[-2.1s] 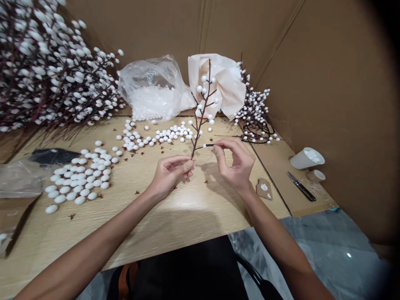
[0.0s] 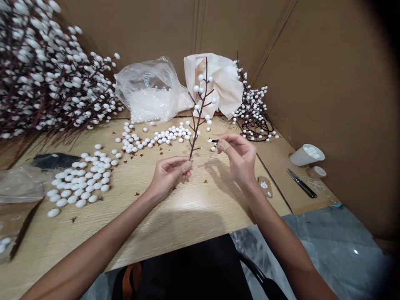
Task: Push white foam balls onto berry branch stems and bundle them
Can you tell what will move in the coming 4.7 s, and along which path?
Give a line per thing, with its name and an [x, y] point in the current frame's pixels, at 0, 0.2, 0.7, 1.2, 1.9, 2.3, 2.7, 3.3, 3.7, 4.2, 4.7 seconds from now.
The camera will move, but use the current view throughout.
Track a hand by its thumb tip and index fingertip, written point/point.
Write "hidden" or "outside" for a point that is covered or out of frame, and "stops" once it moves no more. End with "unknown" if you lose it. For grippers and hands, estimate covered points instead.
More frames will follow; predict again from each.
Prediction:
brown berry branch with white balls: [201, 112] [198, 116] [189, 117] [195, 112] [199, 115] stops
short black glue stick with white tip: [214, 141] [220, 135] [235, 118] [219, 102] [221, 106] [221, 107] [221, 109] [222, 110] [225, 109] [223, 112] [221, 115]
right hand: [220, 142]/[220, 141] [226, 138]/[227, 137] [241, 121]/[242, 119] [229, 104]/[222, 101] [230, 109]/[224, 108] [229, 112]/[222, 110] [230, 112]/[224, 110] [233, 111]/[225, 111] [234, 110]/[228, 109] [231, 112]/[227, 112] [229, 111]/[228, 112]

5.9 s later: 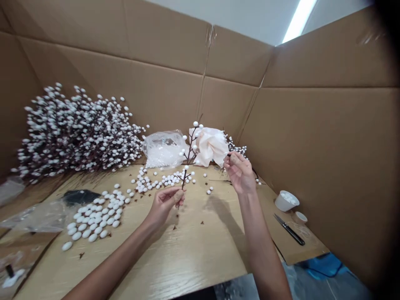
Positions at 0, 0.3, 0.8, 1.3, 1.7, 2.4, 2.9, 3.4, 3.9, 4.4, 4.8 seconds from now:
brown berry branch with white balls: [189, 152] [180, 117] [189, 117] [194, 133] [193, 132] [193, 132] [190, 133] [189, 129] [195, 146] stops
short black glue stick with white tip: [228, 155] [257, 120] [261, 118] [238, 117] [241, 117] [236, 118] [233, 119] [242, 117] [257, 118] [253, 119] [253, 118]
left hand: [184, 193]/[186, 192] [177, 173]/[177, 169] [164, 165]/[165, 163] [164, 167]/[166, 166] [164, 168]/[165, 167] [162, 166]/[164, 165] [160, 165]/[163, 164] [157, 163]/[161, 160] [158, 164]/[161, 166] stops
right hand: [232, 156]/[231, 153] [258, 130]/[258, 124] [268, 124]/[271, 119] [248, 125]/[246, 120] [249, 125]/[247, 120] [243, 124]/[243, 121] [241, 124]/[240, 121] [249, 122]/[249, 120] [268, 120]/[266, 117] [263, 122]/[259, 118] [263, 122]/[260, 118]

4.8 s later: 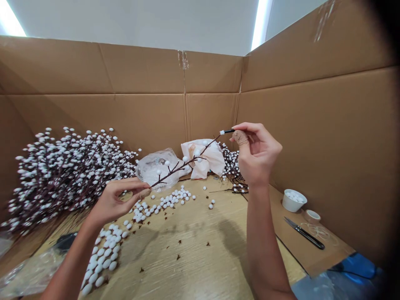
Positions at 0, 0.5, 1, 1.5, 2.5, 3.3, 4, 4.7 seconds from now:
brown berry branch with white balls: [183, 166] [183, 165] [183, 164] [182, 162] [181, 161] [182, 164] [201, 169] [211, 170]
short black glue stick with white tip: [227, 131] [227, 132] [225, 132] [221, 129] [222, 129] [228, 127] [278, 229] [283, 248]
left hand: [147, 192]/[151, 191] [147, 192]/[151, 191] [147, 192]/[150, 192] [148, 192]/[150, 194] [147, 191]/[149, 194] [147, 193]/[150, 194] [170, 205]/[170, 200] [188, 214]/[191, 210]
right hand: [238, 132]/[234, 130] [237, 132]/[233, 130] [237, 133]/[232, 131] [231, 134]/[230, 129] [233, 133]/[231, 128] [239, 131]/[238, 129] [284, 229]/[283, 229] [291, 251]/[286, 251]

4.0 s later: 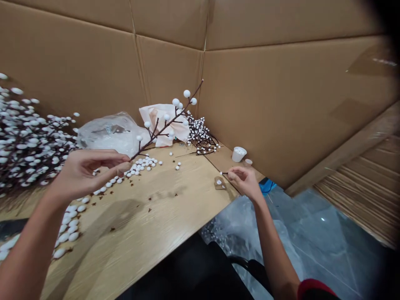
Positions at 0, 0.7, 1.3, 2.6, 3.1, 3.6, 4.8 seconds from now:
brown berry branch with white balls: [161, 131] [171, 129] [140, 113] outside outside outside [52, 37]
short black glue stick with white tip: [224, 173] [227, 186] hidden [225, 192] stops
left hand: [128, 168]/[128, 164] [150, 172]/[153, 168] [144, 165]/[147, 163] [48, 109]/[68, 121] [28, 117]/[54, 126] [48, 123]/[68, 131] [101, 133]/[108, 140]
right hand: [228, 173]/[228, 174] [231, 187]/[229, 188] [203, 171]/[200, 162] [100, 165]/[100, 174] [119, 189]/[114, 189] [110, 172]/[108, 165] [131, 110]/[120, 101]

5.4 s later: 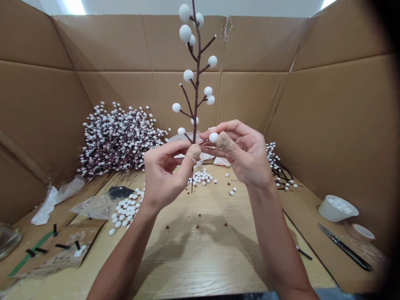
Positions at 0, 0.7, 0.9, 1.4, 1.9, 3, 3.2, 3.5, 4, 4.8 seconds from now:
brown berry branch with white balls: [197, 88] [199, 86] [199, 87] [184, 84] [178, 90] [122, 116] [125, 119] [127, 121] [142, 127] [177, 124]
white foam ball: [214, 137] [208, 139] [206, 140] [200, 136] [167, 128] hidden hidden hidden hidden hidden
left hand: [206, 149]/[204, 159] [204, 151]/[205, 157] [203, 151]/[205, 156] [198, 143]/[199, 150] [168, 134]/[180, 140] [144, 128]/[141, 130] [143, 129]/[141, 131] [145, 131]/[145, 134] [158, 138]/[158, 138] [192, 148]/[187, 150]
right hand: [220, 137]/[215, 133] [211, 138]/[209, 137] [209, 139]/[207, 138] [210, 140]/[200, 131] [176, 177]/[179, 172] [174, 173]/[173, 178] [177, 183]/[176, 184] [175, 189]/[171, 188] [178, 150]/[176, 149] [203, 133]/[197, 130]

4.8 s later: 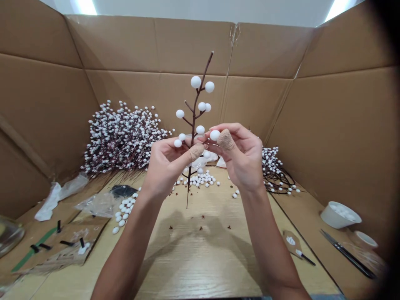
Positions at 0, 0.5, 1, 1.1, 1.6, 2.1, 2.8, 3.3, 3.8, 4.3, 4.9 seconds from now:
brown berry branch with white balls: [194, 125] [195, 130] [192, 134] [193, 134] [192, 135] [168, 126] [159, 131] [149, 140] [149, 142] [154, 148] [167, 156]
white foam ball: [215, 135] [210, 140] [204, 143] [204, 144] [200, 145] [182, 122] hidden hidden hidden hidden hidden
left hand: [208, 149]/[202, 151] [211, 151]/[197, 159] [208, 154]/[194, 160] [206, 153]/[194, 160] [206, 153]/[194, 159] [181, 133]/[179, 134] [123, 120]/[144, 118] [144, 125]/[137, 119] [147, 121]/[145, 121] [160, 129]/[158, 131] [175, 133]/[176, 134]
right hand: [221, 135]/[213, 132] [214, 138]/[206, 137] [207, 143]/[203, 139] [207, 144]/[202, 140] [203, 145]/[201, 142] [194, 182]/[183, 164] [173, 188]/[173, 188] [169, 191]/[169, 194] [166, 192]/[167, 196] [185, 183]/[184, 181] [187, 158]/[186, 155]

